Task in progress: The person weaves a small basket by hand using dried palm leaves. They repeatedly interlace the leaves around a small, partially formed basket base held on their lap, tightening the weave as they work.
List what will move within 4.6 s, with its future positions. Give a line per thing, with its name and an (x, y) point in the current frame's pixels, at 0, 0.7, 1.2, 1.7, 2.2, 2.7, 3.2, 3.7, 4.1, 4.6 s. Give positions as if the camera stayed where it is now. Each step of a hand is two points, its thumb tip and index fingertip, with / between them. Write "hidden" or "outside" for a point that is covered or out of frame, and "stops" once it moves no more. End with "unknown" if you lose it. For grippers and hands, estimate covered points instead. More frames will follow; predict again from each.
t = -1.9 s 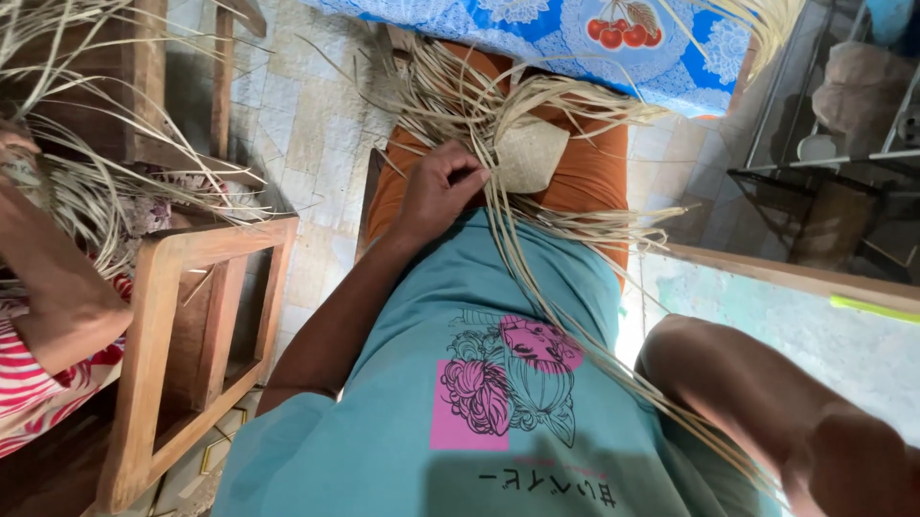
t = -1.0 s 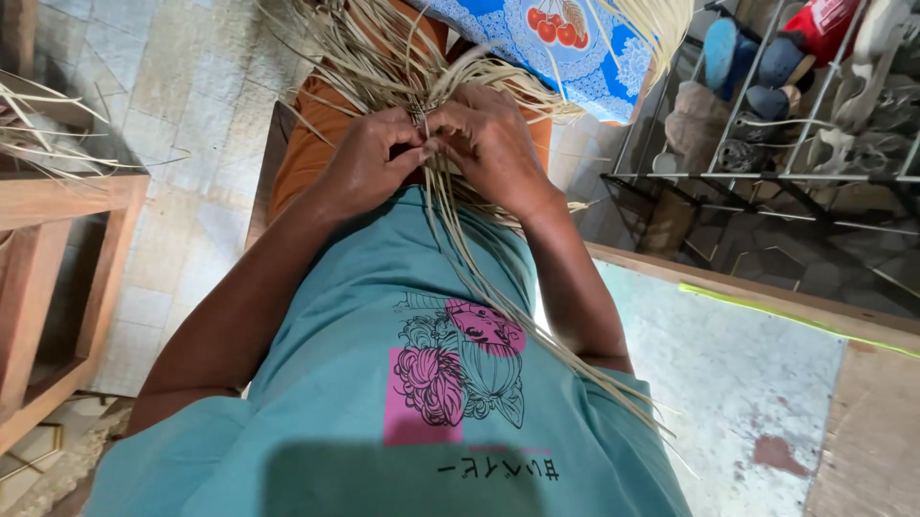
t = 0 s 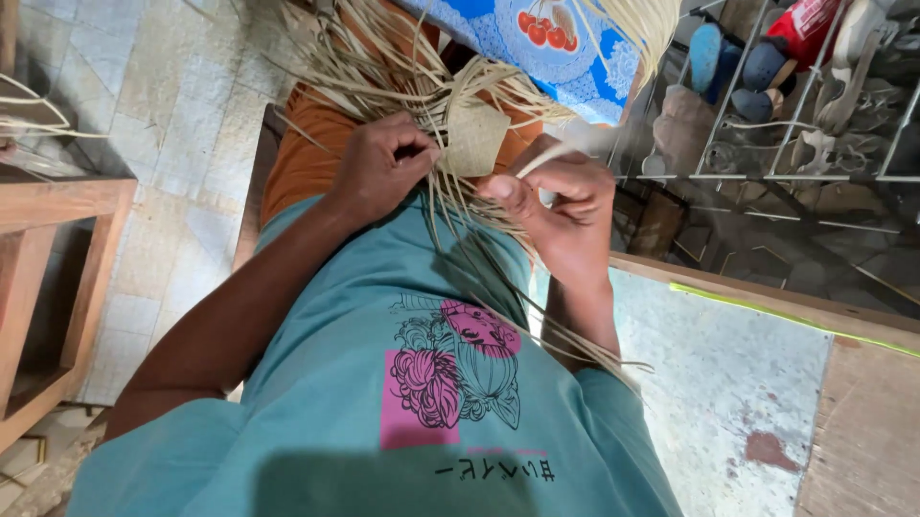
left hand: (432, 145)/(438, 149) (434, 146)/(438, 148) (434, 141)/(433, 144) (434, 146)/(435, 153) (438, 140)/(434, 153) (442, 140)/(439, 147) (446, 144)/(442, 150) (443, 148)/(427, 162) (441, 150)/(424, 166) (436, 142)/(431, 157)
right hand: (483, 176)/(479, 197) (447, 184)/(451, 184) (432, 108)/(426, 120) (441, 117)/(440, 124) (443, 179)/(454, 188) (477, 163)/(504, 196) (447, 178)/(460, 180) (442, 111)/(446, 133) (460, 123)/(455, 124) (451, 142)/(448, 130)

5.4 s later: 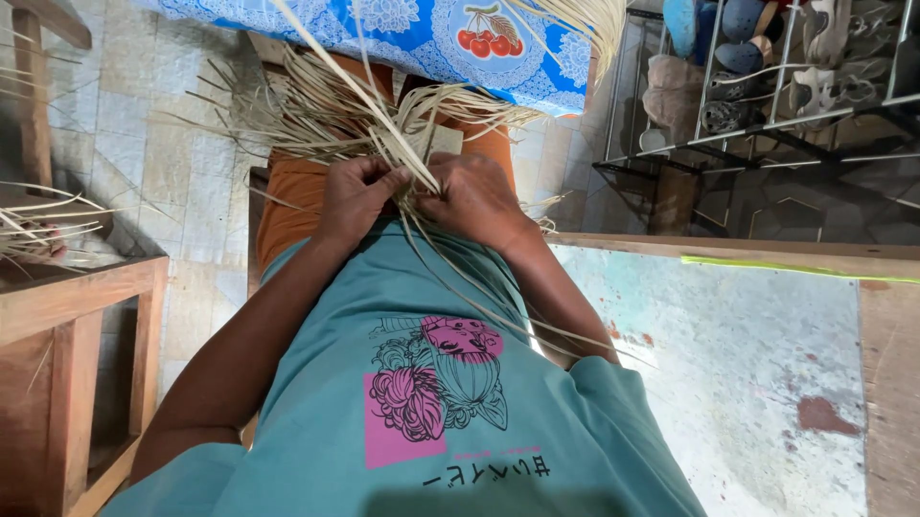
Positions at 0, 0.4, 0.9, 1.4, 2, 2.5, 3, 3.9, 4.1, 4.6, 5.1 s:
partly woven palm-leaf basket with loose strands: (427, 155) (438, 150) (434, 149) (417, 152) (420, 157) (419, 156) (431, 131) (431, 136) stops
left hand: (403, 164)/(397, 189) (403, 173)/(399, 177) (393, 166)/(383, 184) (396, 156)/(385, 171) (402, 165)/(396, 183) (406, 166)/(393, 185) (417, 139)/(398, 135) (423, 138)/(411, 134) (424, 137)/(411, 136) (419, 129)/(417, 142) (413, 156)/(411, 150)
right hand: (417, 197)/(433, 200) (463, 142)/(469, 156) (397, 124)/(381, 142) (475, 240)/(498, 260) (459, 152)/(468, 118) (417, 199)/(424, 116) (422, 164)/(454, 102) (433, 138)/(417, 131) (438, 137)/(423, 125) (413, 137)/(430, 145) (261, 209)/(265, 209)

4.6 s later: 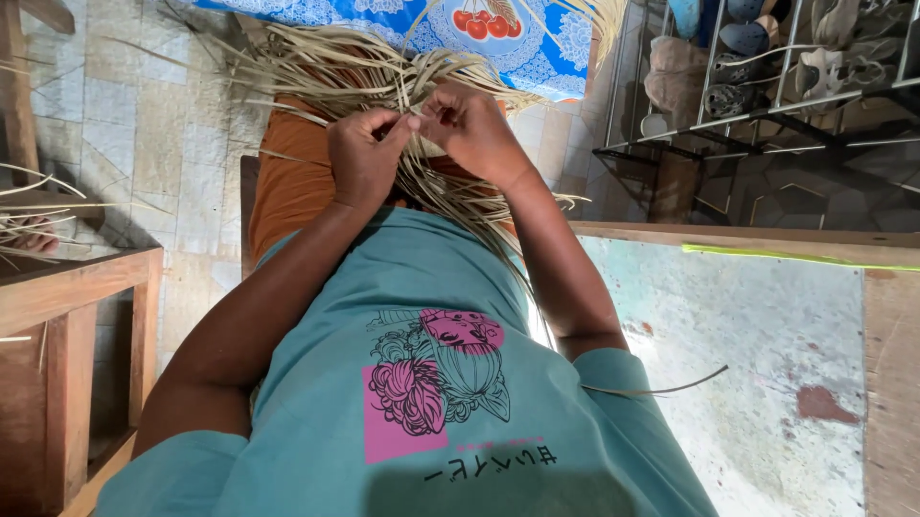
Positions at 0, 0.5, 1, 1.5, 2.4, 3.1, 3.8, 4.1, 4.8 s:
partly woven palm-leaf basket with loose strands: (428, 124) (432, 121) (429, 123) (416, 108) (410, 121) (396, 129) (403, 134) (412, 130) (400, 133)
left hand: (413, 113)/(411, 127) (406, 142)/(405, 135) (409, 123)/(406, 144) (335, 130)/(339, 137) (383, 128)/(379, 127) (375, 141)/(375, 149) (377, 150)/(380, 153) (379, 149)/(385, 151) (385, 152)/(382, 160)
right hand: (406, 121)/(424, 130) (245, 198)/(251, 198) (248, 240)/(256, 252) (428, 99)/(431, 60) (416, 154)/(426, 88) (369, 136)/(374, 141) (391, 179)/(410, 207) (410, 181)/(425, 188) (352, 126)/(351, 136)

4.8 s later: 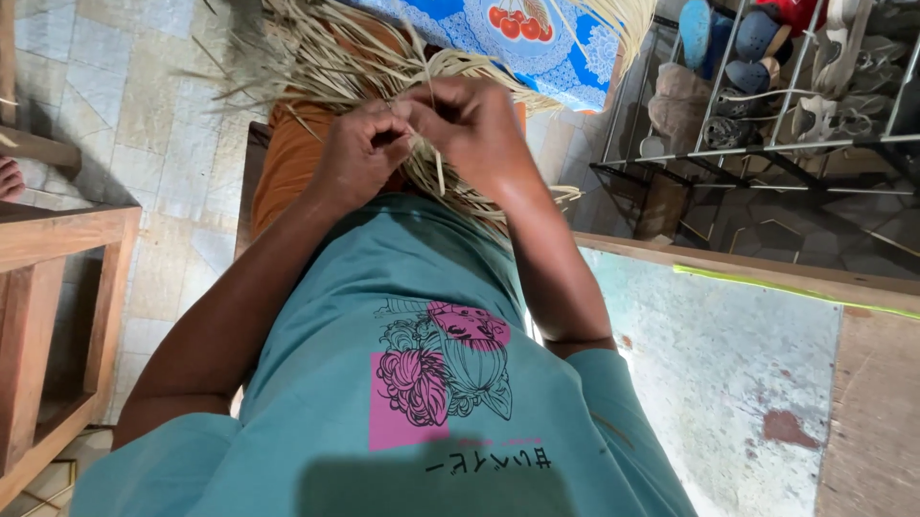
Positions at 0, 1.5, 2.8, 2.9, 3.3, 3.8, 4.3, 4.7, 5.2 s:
left hand: (415, 139)/(411, 146) (422, 130)/(412, 146) (421, 139)/(411, 151) (418, 136)/(408, 155) (423, 130)/(416, 147) (425, 136)/(382, 134) (437, 128)/(434, 114) (437, 120)/(429, 125) (439, 120)/(421, 115)
right hand: (400, 107)/(396, 118) (432, 168)/(459, 178) (467, 121)/(440, 110) (560, 92)/(541, 57) (442, 116)/(437, 108) (438, 122)/(433, 112) (436, 119)/(430, 111) (437, 102)/(425, 111) (432, 110)/(438, 107)

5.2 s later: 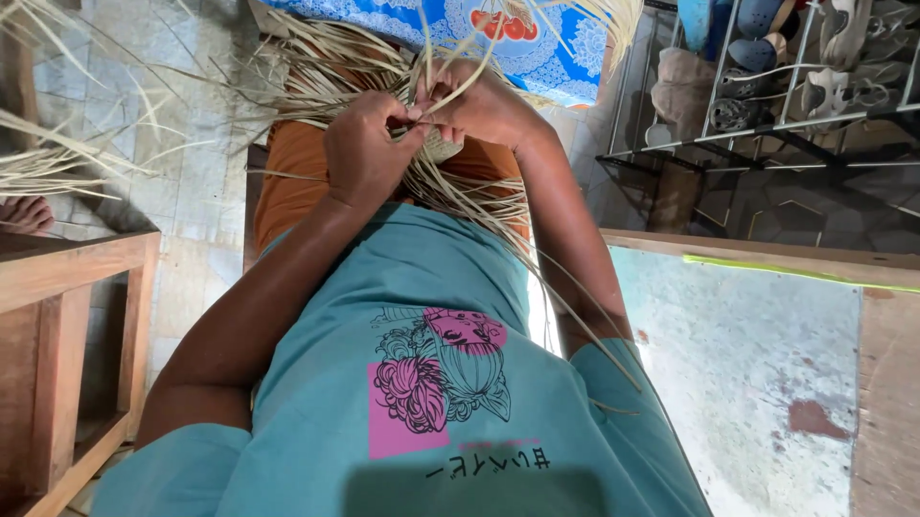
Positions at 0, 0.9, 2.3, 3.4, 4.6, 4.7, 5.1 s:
partly woven palm-leaf basket with loose strands: (437, 129) (429, 133) (415, 136) (403, 138) (426, 137) (430, 135) (418, 138)
left hand: (424, 125)/(406, 121) (419, 121)/(411, 133) (392, 143)/(385, 147) (386, 155)/(395, 152) (393, 147)/(396, 150) stops
right hand: (414, 116)/(420, 113) (424, 138)/(415, 136) (402, 128)/(385, 97) (381, 137)/(381, 132) (412, 173)/(417, 176) (409, 154)/(418, 168) (393, 93)/(387, 97)

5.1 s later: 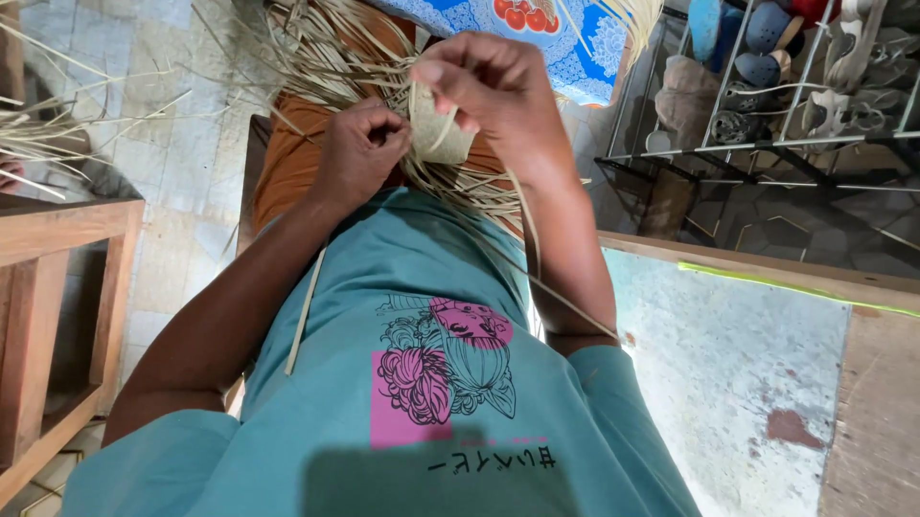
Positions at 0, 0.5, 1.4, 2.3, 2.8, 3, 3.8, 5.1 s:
partly woven palm-leaf basket with loose strands: (438, 126) (433, 127) (437, 119) (441, 122) (448, 124) (450, 125) (445, 124) (451, 112)
left hand: (408, 135)/(409, 136) (408, 125)/(410, 129) (412, 121)/(411, 127) (423, 108)/(414, 116) (435, 105)/(428, 102) (435, 104)/(431, 104) (425, 111)/(415, 74) (428, 109)/(418, 107)
right hand: (424, 77)/(417, 81) (417, 114)/(401, 90) (431, 138)/(435, 126) (433, 129)/(430, 101) (444, 125)/(433, 94) (436, 121)/(434, 96) (436, 115)/(430, 101) (568, 75)/(579, 75)

